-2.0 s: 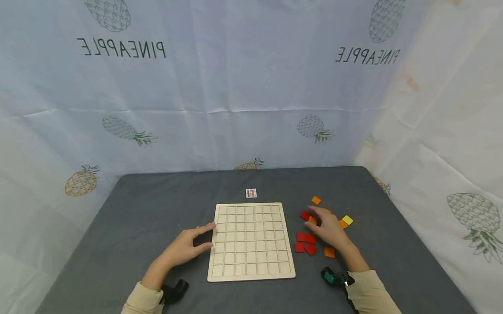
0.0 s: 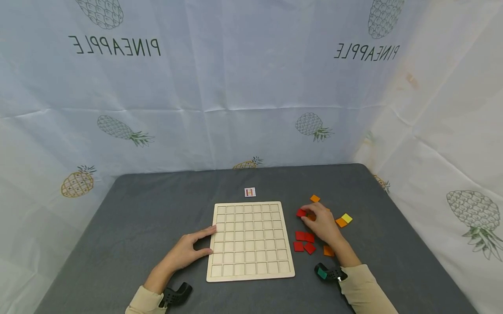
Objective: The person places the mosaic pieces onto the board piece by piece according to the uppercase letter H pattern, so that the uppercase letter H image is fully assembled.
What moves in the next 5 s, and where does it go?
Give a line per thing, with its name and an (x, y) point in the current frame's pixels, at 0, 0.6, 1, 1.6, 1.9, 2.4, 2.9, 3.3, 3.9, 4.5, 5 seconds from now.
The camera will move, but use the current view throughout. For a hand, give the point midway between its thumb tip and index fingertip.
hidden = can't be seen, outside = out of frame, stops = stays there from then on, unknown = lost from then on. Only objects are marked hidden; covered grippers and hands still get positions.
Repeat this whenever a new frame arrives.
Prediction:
red square tile: (302, 213) (274, 211) (248, 213) (232, 218) stops
right hand: (302, 216) (274, 213) (248, 216) (230, 220) (228, 219) (229, 218) (243, 214) (270, 221) (307, 234) (312, 239) (311, 240)

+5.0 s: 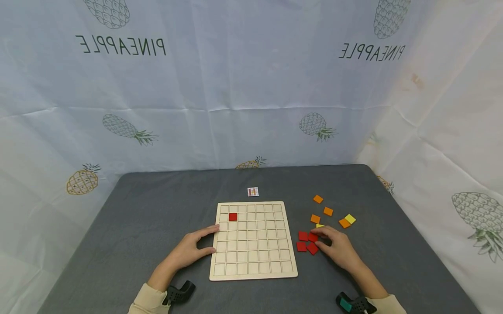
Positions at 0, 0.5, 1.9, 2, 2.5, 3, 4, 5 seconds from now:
red square tile: (313, 237) (306, 233) (234, 225) stops
right hand: (314, 240) (306, 235) (232, 227) (231, 227) (230, 227) (233, 225) (293, 227) (303, 237)

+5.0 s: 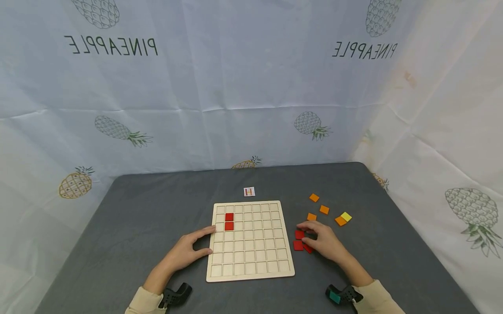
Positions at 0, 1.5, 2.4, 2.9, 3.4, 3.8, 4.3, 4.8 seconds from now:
red square tile: (299, 235) (249, 232) (229, 236) stops
right hand: (299, 236) (247, 234) (225, 238) (225, 239) (224, 239) (231, 237) (269, 237) (307, 245)

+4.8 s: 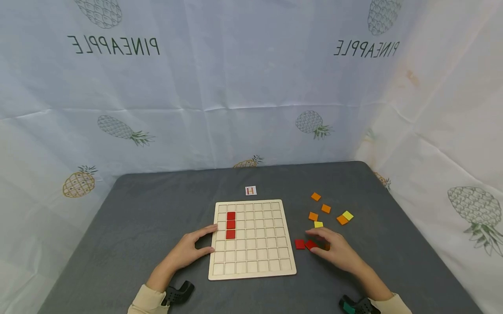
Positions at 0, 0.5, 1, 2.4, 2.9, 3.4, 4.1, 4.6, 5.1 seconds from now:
red square tile: (310, 245) (310, 245) (311, 244) (256, 243) (235, 247) (230, 246) stops
right hand: (309, 244) (310, 248) (311, 248) (253, 247) (232, 251) (227, 248) (227, 248) (227, 248) (238, 243)

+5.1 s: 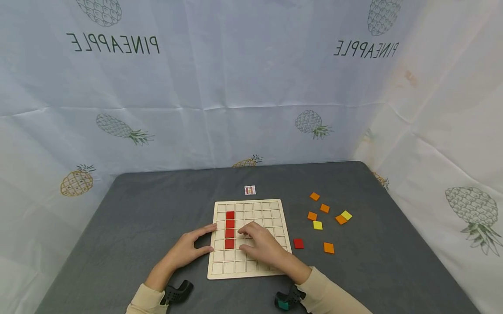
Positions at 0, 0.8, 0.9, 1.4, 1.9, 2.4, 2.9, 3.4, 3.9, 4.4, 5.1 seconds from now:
red square tile: (299, 243) (299, 243) (299, 243) (299, 243) (299, 244) (299, 241) (283, 243) (250, 255) (235, 257) (229, 256) (228, 256)
right hand: (238, 243) (293, 239) (297, 239) (300, 245) (300, 247) (300, 245) (283, 246) (249, 259) (233, 261) (227, 260) (226, 261)

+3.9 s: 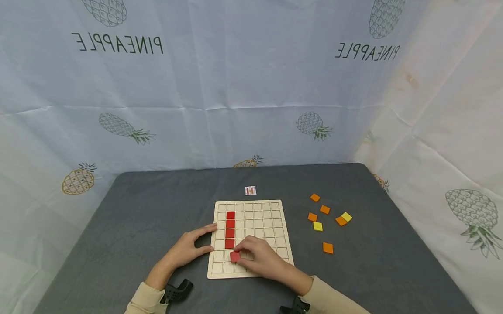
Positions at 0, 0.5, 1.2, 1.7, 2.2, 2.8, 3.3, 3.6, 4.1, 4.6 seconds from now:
right hand: (233, 260) (227, 259) (226, 260) (227, 260) (238, 251) (294, 230) (319, 224) (320, 226) stops

